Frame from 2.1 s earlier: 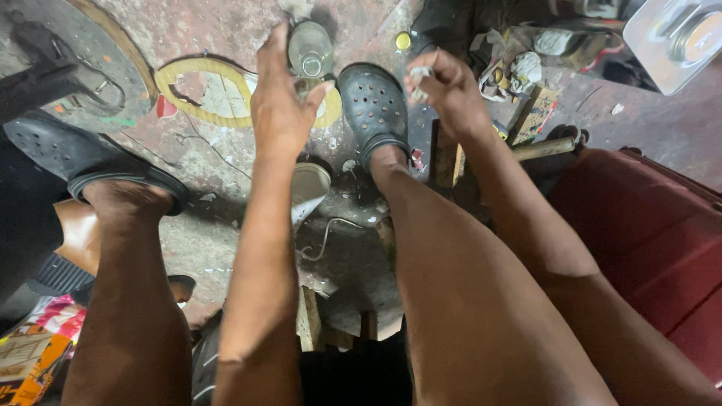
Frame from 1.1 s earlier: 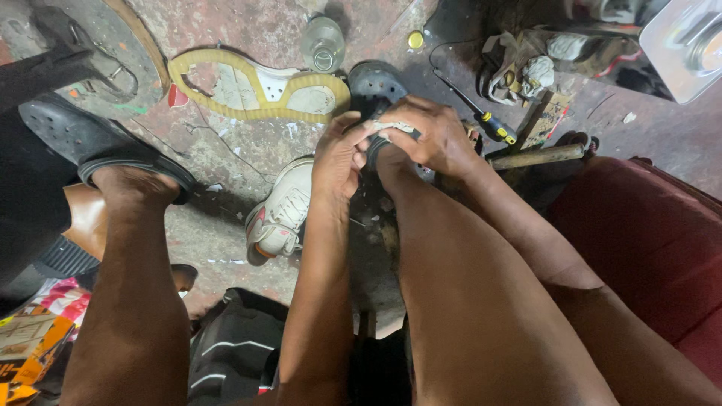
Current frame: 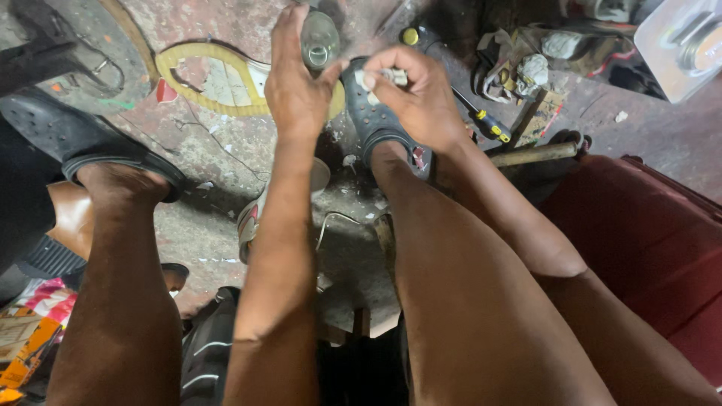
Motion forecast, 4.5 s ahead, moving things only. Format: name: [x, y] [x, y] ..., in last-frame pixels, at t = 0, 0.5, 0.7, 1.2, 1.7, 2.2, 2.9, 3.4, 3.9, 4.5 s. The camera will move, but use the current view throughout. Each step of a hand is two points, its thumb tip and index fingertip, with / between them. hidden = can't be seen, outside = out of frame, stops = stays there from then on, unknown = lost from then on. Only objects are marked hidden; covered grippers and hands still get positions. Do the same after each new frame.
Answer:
clear glass bottle: [319, 41] [337, 55] [339, 59] [341, 65] [347, 65] [347, 65] [347, 64] [348, 64] [350, 63] [278, 10]
small white rag: [381, 80] [411, 41] [409, 43] [401, 51] [397, 54] [396, 54] [395, 52] [396, 54] [395, 54] [434, 74]
left hand: [344, 61]/outside [339, 86]/[329, 30] [336, 88]/[330, 34] [334, 97]/[333, 40] [339, 102]/[332, 52] [339, 102]/[333, 49] [341, 105]/[333, 50] [342, 105]/[335, 49] [341, 105]/[332, 52] [298, 41]/outside
right hand: [367, 80]/[368, 78] [389, 41]/[392, 32] [387, 46]/[391, 40] [387, 49]/[386, 48] [389, 51]/[385, 49] [389, 50]/[385, 47] [390, 50]/[385, 45] [391, 51]/[386, 47] [390, 48]/[387, 46] [431, 59]/[429, 64]

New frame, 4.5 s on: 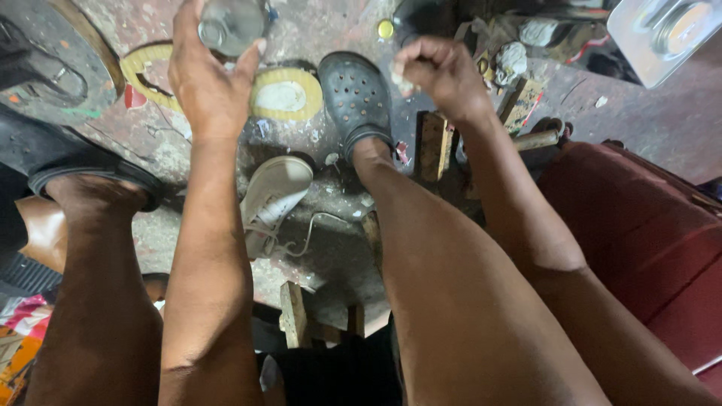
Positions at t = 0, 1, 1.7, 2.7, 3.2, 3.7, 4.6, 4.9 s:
clear glass bottle: [231, 25] [204, 34] stops
small white rag: [403, 81] [449, 100] outside outside outside outside outside outside
white sneaker: [272, 204] [263, 224] outside outside outside outside outside outside
left hand: [260, 52]/outside [281, 191]/[273, 166] outside outside outside outside outside outside
right hand: [399, 66]/[397, 71] [456, 99]/[453, 98] outside outside outside outside outside outside

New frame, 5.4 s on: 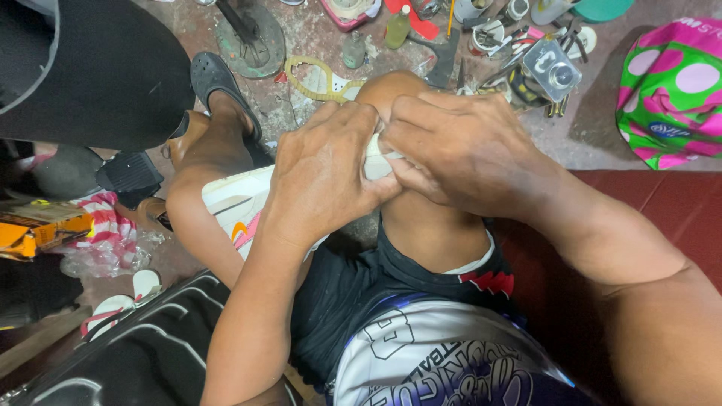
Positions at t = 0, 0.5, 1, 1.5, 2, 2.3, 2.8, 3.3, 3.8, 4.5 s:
small white rag: [395, 157] [393, 154] hidden hidden hidden hidden [463, 150] [464, 155] [453, 158] [453, 134]
white sneaker: [254, 204] [254, 208] [248, 209] [250, 206] [248, 208] [248, 208] [357, 177] [357, 188] [359, 189] [352, 185]
left hand: [394, 176]/[366, 137] [395, 175]/[374, 129] [392, 174]/[367, 132] [392, 176]/[365, 125] [390, 168]/[363, 129] [396, 172]/[363, 124] [393, 173]/[366, 136] [387, 168]/[362, 134] [380, 166]/[362, 134] [375, 163]/[356, 132]
right hand: [399, 167]/[404, 147] [395, 162]/[400, 146] [398, 164]/[402, 151] [384, 160]/[395, 147] [388, 158]/[397, 147] [381, 161]/[387, 145] [437, 154]/[441, 147] [440, 156]/[444, 147] [425, 158]/[427, 148] [423, 146]/[425, 136]

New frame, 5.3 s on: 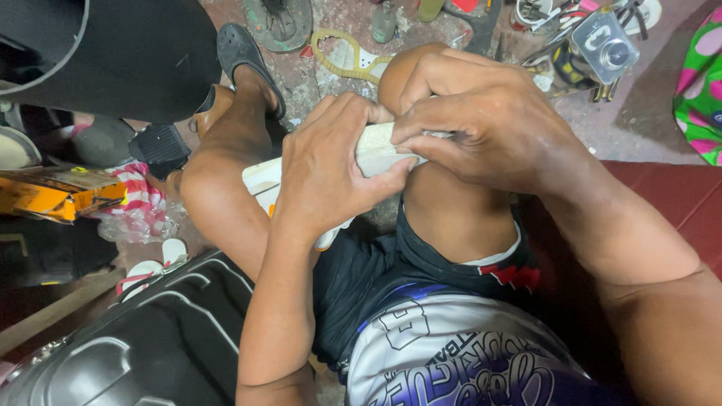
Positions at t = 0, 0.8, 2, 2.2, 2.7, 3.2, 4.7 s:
small white rag: [438, 134] hidden [472, 132] [481, 125] [501, 108] hidden [465, 93]
white sneaker: [363, 167] [272, 194] [374, 169] [370, 164] [385, 192] stops
left hand: [406, 162]/[382, 120] [404, 163]/[378, 116] [411, 149]/[396, 105] [393, 135]/[379, 103] [400, 165]/[388, 124] [433, 165]/[425, 112] [419, 173]/[405, 130]
right hand: [406, 147]/[400, 134] [390, 156]/[375, 140] [454, 137]/[462, 128] [473, 127]/[482, 123] [485, 104]/[490, 101] [470, 158]/[477, 98] [429, 169]/[428, 136]

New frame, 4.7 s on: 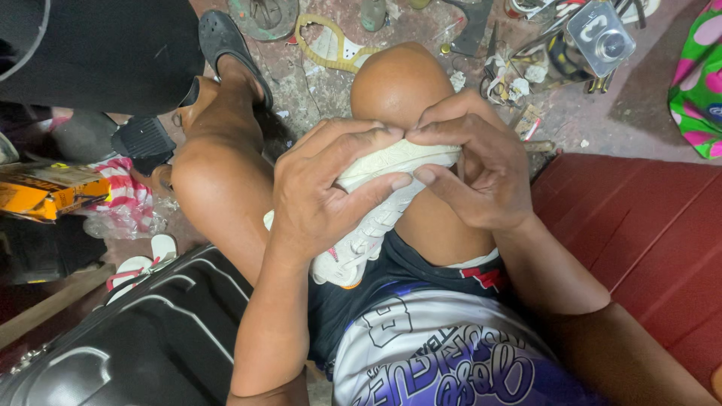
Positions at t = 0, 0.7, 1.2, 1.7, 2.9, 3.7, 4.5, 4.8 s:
white sneaker: [372, 203] [372, 201] [374, 202] [376, 202] [375, 204] [377, 170] [344, 212] [338, 220]
small red sandpaper piece: hidden hidden hidden hidden [463, 125] hidden [451, 135] [408, 166]
left hand: [405, 178]/[389, 135] [404, 185]/[387, 136] [403, 176]/[389, 133] [403, 171]/[389, 136] [360, 176]/[350, 164] [381, 183]/[350, 141] [379, 202]/[362, 165] [374, 203]/[355, 172]
right hand: [416, 173]/[414, 139] [417, 173]/[414, 134] [408, 168]/[413, 138] [407, 165]/[414, 139] [528, 35]/[519, 32] [429, 116]/[434, 108] [439, 147]/[441, 132] [400, 177]/[394, 153]

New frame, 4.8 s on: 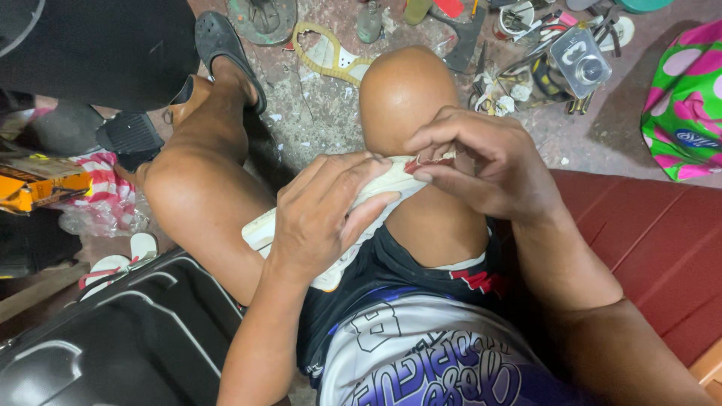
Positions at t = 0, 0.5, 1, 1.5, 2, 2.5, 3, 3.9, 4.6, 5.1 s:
white sneaker: [355, 214] [356, 212] [366, 207] [368, 205] [399, 199] [388, 201] [384, 202] [363, 217] [355, 222] [354, 223]
small red sandpaper piece: [424, 164] [426, 155] [422, 155] [445, 141] [437, 119] [434, 124] [433, 131] [454, 180] [435, 179] [434, 183]
left hand: [393, 199]/[376, 165] [391, 187]/[373, 174] [397, 185]/[376, 147] [414, 204]/[389, 138] [420, 125]/[426, 90] [432, 154]/[432, 123] [415, 124]/[409, 110] [406, 202]/[389, 166] [410, 197]/[389, 164] [409, 195]/[390, 163]
right hand: [419, 174]/[415, 148] [416, 166]/[419, 147] [433, 150]/[422, 144] [459, 137]/[430, 133] [439, 124]/[431, 118] [445, 105]/[453, 98] [454, 128]/[442, 118] [448, 191]/[439, 181] [425, 187]/[426, 176] [422, 185]/[426, 178]

